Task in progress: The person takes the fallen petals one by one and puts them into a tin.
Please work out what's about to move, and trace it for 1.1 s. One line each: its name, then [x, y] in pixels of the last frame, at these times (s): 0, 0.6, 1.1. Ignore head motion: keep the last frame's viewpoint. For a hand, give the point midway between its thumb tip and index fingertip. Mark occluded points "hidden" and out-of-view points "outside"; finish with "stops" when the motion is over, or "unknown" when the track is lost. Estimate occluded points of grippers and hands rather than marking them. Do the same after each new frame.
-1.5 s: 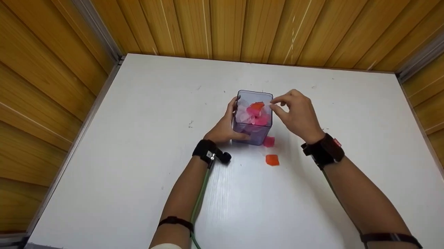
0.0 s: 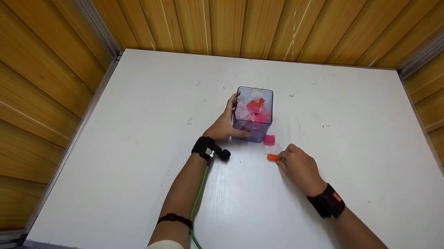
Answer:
orange petal: [272, 158] [278, 108] [260, 111]
right hand: [282, 163] [285, 118] [280, 112]

